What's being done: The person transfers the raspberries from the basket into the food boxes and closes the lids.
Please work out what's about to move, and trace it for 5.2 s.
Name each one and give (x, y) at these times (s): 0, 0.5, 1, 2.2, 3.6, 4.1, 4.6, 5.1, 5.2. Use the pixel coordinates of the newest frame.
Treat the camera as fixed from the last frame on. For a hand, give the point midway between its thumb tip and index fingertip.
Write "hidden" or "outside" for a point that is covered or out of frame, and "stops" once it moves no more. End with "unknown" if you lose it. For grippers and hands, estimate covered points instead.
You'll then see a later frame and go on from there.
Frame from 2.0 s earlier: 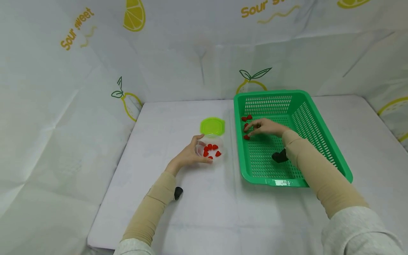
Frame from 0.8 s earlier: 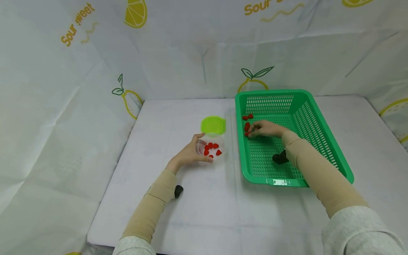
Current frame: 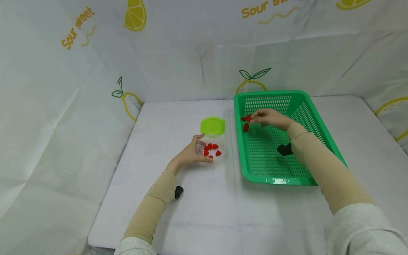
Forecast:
red raspberry: (248, 120) (240, 112) (225, 113) (206, 133) (211, 146) (212, 146) (212, 147) stops
right hand: (256, 121) (247, 113) (232, 113) (212, 134) (217, 147) (218, 147) (218, 146) (216, 143) (216, 140)

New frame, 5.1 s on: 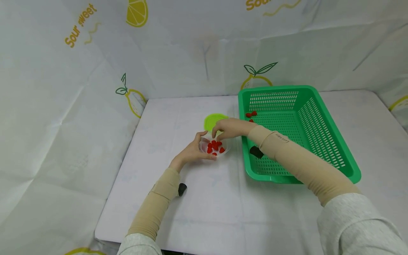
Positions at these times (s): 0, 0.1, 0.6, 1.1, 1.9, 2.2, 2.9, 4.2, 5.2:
red raspberry: hidden hidden hidden (250, 126) (250, 126) (249, 126) (250, 126) (246, 113) (217, 127)
right hand: (220, 140) (220, 137) (228, 123) (248, 109) (254, 124) (254, 127) (256, 127) (251, 116) (222, 130)

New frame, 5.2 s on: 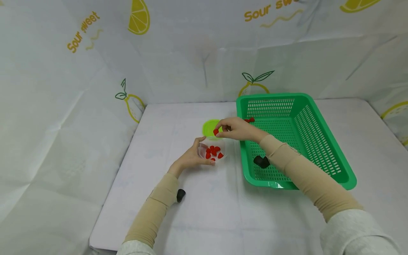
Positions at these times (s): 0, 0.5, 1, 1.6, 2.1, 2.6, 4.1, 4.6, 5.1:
red raspberry: (216, 132) (210, 140) (210, 145) (214, 150) (214, 150) (217, 158) stops
right hand: (221, 135) (215, 141) (215, 147) (219, 152) (218, 151) (219, 151) (249, 113) (256, 118) (256, 126)

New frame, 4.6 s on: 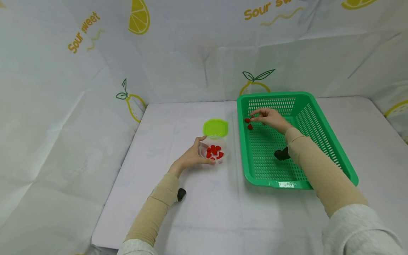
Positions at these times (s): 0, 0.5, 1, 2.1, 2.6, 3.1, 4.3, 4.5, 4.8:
red raspberry: (250, 127) (250, 127) (250, 127) (248, 126) (248, 124) (246, 118) (228, 114) (221, 117) (213, 121)
right hand: (256, 117) (257, 125) (255, 127) (253, 128) (253, 125) (252, 121) (234, 115) (227, 118) (219, 122)

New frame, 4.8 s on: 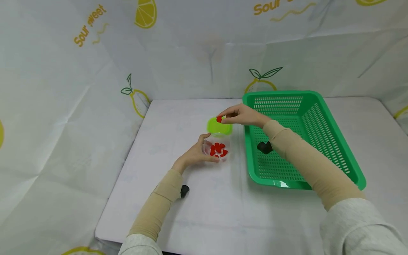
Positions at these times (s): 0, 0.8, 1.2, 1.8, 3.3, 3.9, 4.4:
red raspberry: (219, 119) (214, 134) (215, 145) (216, 146) (218, 151) stops
right hand: (225, 120) (219, 135) (220, 145) (221, 148) (221, 141) (233, 120) (250, 108)

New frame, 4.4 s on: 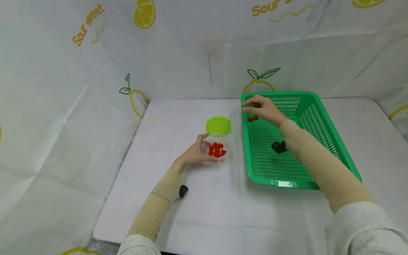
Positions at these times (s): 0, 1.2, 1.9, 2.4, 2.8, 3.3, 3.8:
red raspberry: (256, 118) (256, 118) (255, 118) (256, 119) (256, 119) (257, 116) (253, 106)
right hand: (248, 108) (261, 114) (261, 118) (260, 120) (260, 122) (263, 118) (259, 107)

